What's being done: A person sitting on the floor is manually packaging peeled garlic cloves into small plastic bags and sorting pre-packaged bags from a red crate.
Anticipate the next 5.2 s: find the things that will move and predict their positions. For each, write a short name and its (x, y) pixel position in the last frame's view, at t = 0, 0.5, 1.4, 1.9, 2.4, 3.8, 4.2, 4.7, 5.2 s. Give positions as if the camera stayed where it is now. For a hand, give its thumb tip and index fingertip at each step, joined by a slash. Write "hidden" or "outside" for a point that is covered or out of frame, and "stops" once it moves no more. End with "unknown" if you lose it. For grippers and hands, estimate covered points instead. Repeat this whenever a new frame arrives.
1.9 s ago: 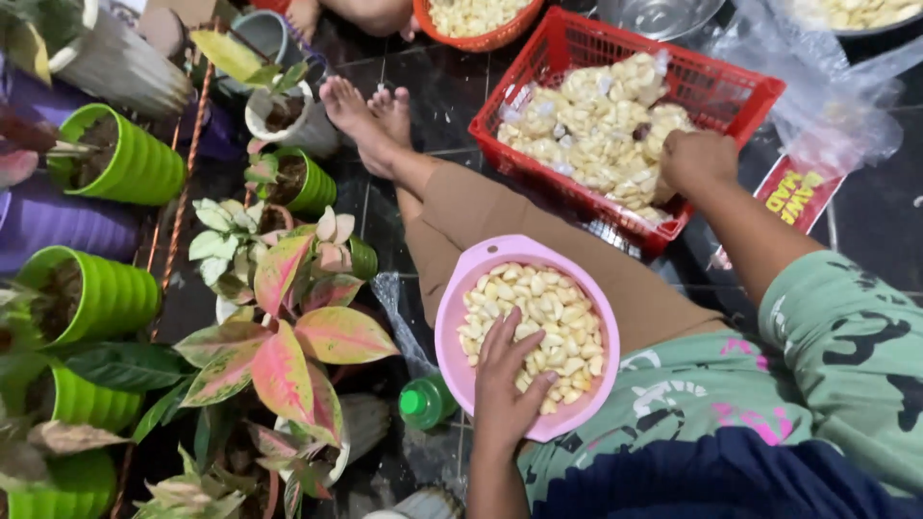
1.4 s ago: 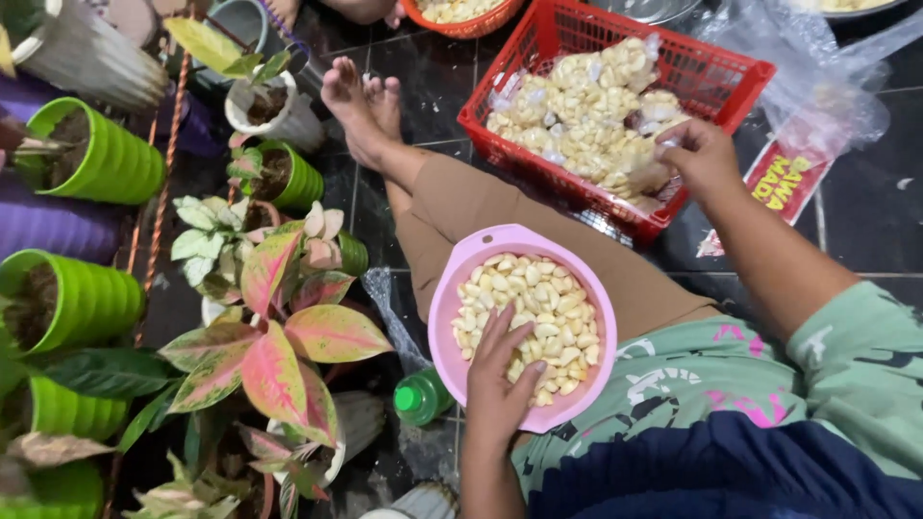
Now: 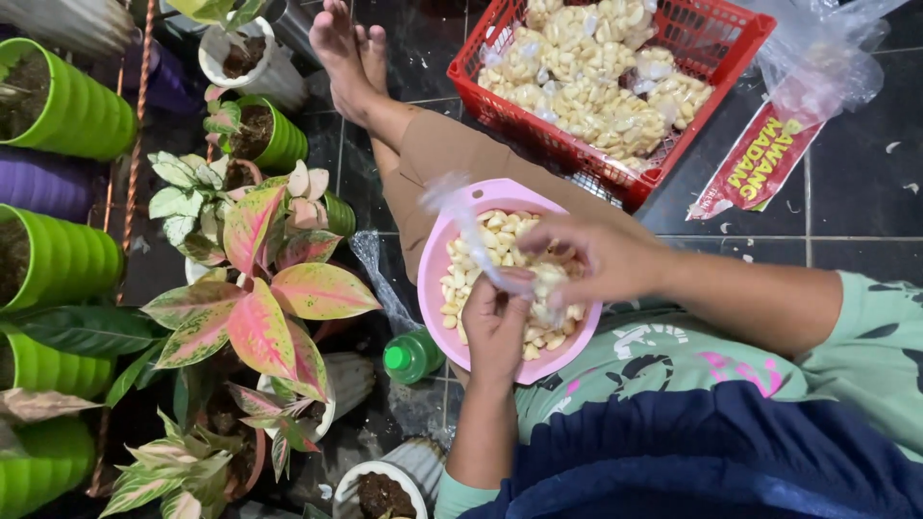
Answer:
small clear plastic garlic bag: (542, 285) (550, 298) (539, 272) (521, 287) (533, 283) hidden (853, 85) (853, 75) hidden
left hand: (530, 289)/(529, 284) (523, 296)/(502, 283) (541, 300)/(509, 266) (536, 285)/(518, 258) (501, 274)/(504, 275) (563, 326)/(571, 301) (503, 303)/(505, 269) (509, 320)/(514, 283) (559, 325)/(551, 274)
right hand: (555, 302)/(525, 247) (545, 329)/(524, 282) (594, 315)/(528, 238) (544, 283)/(546, 273) (546, 273)/(540, 252) unknown

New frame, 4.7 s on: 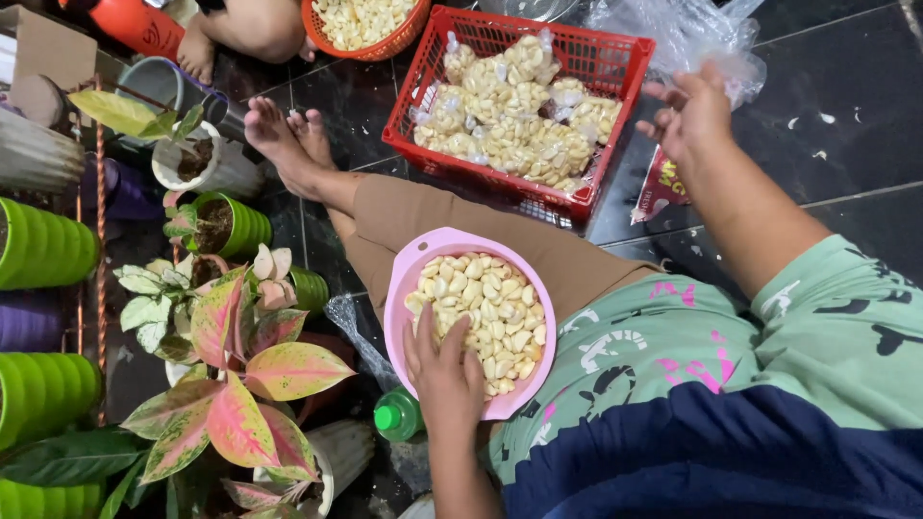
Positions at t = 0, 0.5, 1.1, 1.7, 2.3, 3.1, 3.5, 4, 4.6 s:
small clear plastic garlic bag: (529, 59) (529, 59) (526, 73) (468, 329) (471, 333) (513, 353) (525, 330) (525, 359) (470, 345)
left hand: (472, 357)/(470, 320) (521, 351)/(503, 304) (524, 342)/(502, 301) (499, 326)/(463, 303) (477, 330)/(467, 329) (490, 366)/(475, 361) (534, 360)/(516, 323) (521, 354)/(512, 343) (451, 354)/(451, 347)
right hand: (683, 78)/(684, 66) (544, 100)/(543, 64) (557, 74)/(547, 52) (519, 331)/(495, 329) (483, 334)/(464, 319) (544, 322)/(555, 322) (604, 317)/(604, 320) (573, 253)/(560, 233) (534, 281)/(505, 244)

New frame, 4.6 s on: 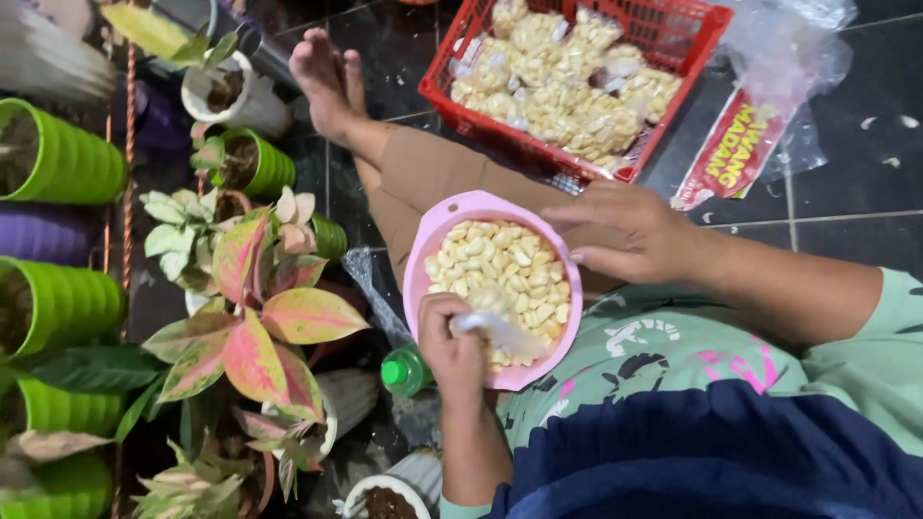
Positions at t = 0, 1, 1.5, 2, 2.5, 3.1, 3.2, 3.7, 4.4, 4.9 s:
small clear plastic garlic bag: (493, 317) (511, 297) (559, 242) (499, 286) (498, 300) (484, 306) (480, 297) (566, 115) (777, 41) hidden
left hand: (472, 324)/(473, 318) (446, 313)/(431, 310) (373, 365)/(313, 351) (521, 306)/(477, 266) (469, 302)/(473, 302) (506, 322)/(447, 275) (487, 317)/(439, 278) (498, 305)/(485, 273) (547, 318)/(545, 304) (552, 324)/(547, 289)
right hand: (572, 259)/(546, 216) (553, 336)/(497, 278) (593, 255)/(545, 223) (521, 271)/(508, 260) (524, 320)/(503, 277) (479, 287)/(474, 287) (487, 274)/(473, 276) (706, 81)/(661, 57) outside (627, 102)/(613, 80)

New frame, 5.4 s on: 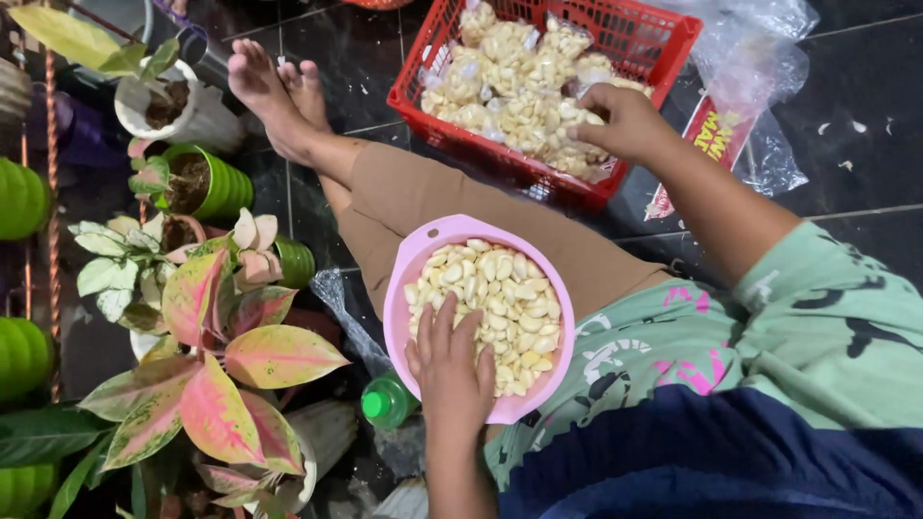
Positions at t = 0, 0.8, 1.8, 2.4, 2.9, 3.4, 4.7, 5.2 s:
small clear plastic garlic bag: (583, 123) (519, 269) (500, 314) (604, 226) (592, 263) (494, 314) (491, 319) (486, 315)
left hand: (488, 353)/(476, 318) (480, 344)/(484, 352) (467, 336)/(443, 337) (284, 468)/(285, 468) (498, 360)/(464, 323) (521, 348)/(447, 297) (454, 323)/(458, 321) (462, 314)/(460, 310)
right hand: (580, 138)/(584, 117) (532, 274)/(513, 226) (515, 331)/(478, 268) (622, 258)/(585, 176) (605, 295)/(551, 229) (515, 344)/(457, 285) (493, 303)/(490, 300) (503, 312)/(490, 295)

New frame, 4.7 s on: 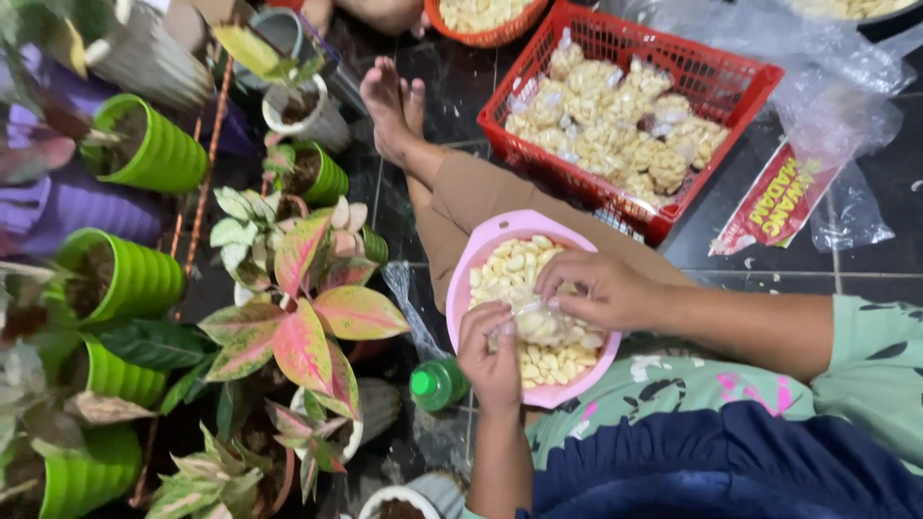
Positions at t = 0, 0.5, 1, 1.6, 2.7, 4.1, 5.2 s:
pink plastic bowl of peeled garlic: (532, 308) (532, 308) (532, 308) (532, 308) (532, 308) (518, 338) (521, 302)
red plastic crate: (629, 120) (629, 120) (629, 120) (629, 120) (629, 120) (638, 106) (650, 99)
small clear plastic garlic bag: (545, 320) (540, 319) (532, 327) (512, 327) (813, 110) hidden hidden
left hand: (510, 319)/(514, 319) (517, 316)/(516, 313) (509, 324)/(512, 324) (548, 369)/(473, 299) (546, 344)/(537, 311) (476, 387)/(481, 373) (485, 357)/(471, 327)
right hand: (549, 303)/(546, 302) (557, 319)/(546, 301) (546, 343)/(541, 311) (519, 312)/(510, 313) (890, 88)/(865, 93) (678, 191)/(711, 154) outside/(922, 187)

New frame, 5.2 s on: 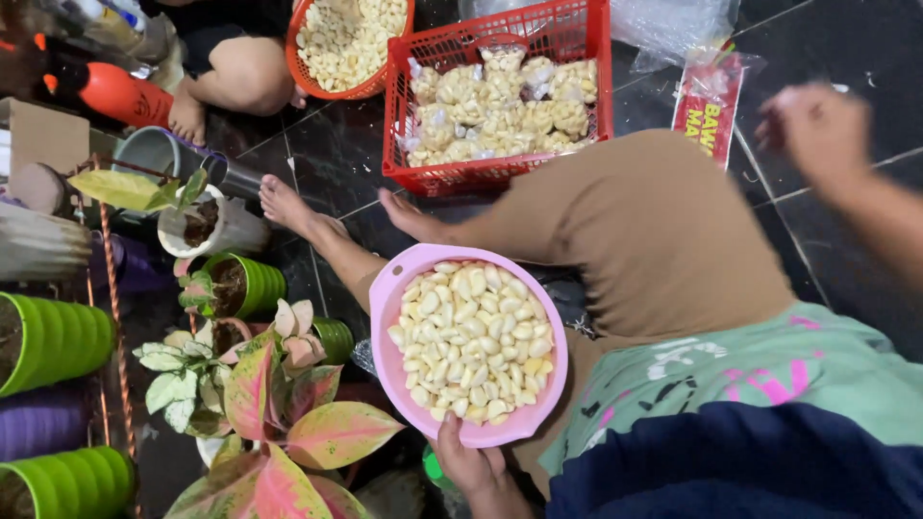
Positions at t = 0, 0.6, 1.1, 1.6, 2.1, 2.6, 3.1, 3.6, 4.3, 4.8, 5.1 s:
pink plastic bowl of peeled garlic: (469, 345) (485, 358) (530, 307) (569, 314) (583, 328) stops
small clear plastic garlic bag: hidden hidden hidden hidden (557, 136) (557, 136) (549, 136) (550, 203) (583, 278) (572, 293) (564, 321)
left hand: (452, 419)/(430, 391) (457, 425)/(432, 397) (485, 359)/(462, 337) (517, 353)/(489, 313) (471, 332)/(481, 309) (466, 302)/(481, 293) (497, 290)/(502, 286) (480, 304)/(466, 285) (564, 338)/(555, 314) (559, 348)/(522, 306) (516, 334)/(513, 322)
right hand: (779, 96)/(767, 107) (532, 256)/(552, 246) (620, 235)/(629, 234) (589, 253)/(583, 235) (589, 248)/(593, 238) (563, 167)/(565, 167) (524, 178)/(526, 162) (575, 201)/(581, 197) (570, 293)/(556, 265) (585, 267)/(547, 253) (576, 317)/(544, 297)

